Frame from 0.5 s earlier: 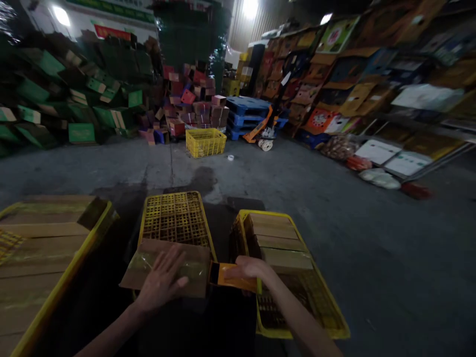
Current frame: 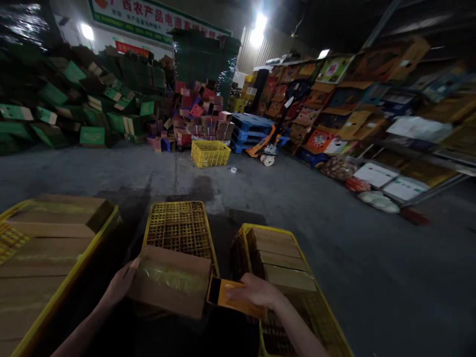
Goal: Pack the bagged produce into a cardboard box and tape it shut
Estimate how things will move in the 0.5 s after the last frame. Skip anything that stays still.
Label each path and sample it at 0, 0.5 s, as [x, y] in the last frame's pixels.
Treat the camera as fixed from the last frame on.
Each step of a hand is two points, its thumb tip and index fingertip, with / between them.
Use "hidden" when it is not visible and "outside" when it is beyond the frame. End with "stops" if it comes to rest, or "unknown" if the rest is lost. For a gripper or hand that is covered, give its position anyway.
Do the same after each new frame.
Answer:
left hand: [138, 260]/[143, 261] [143, 271]/[156, 280]

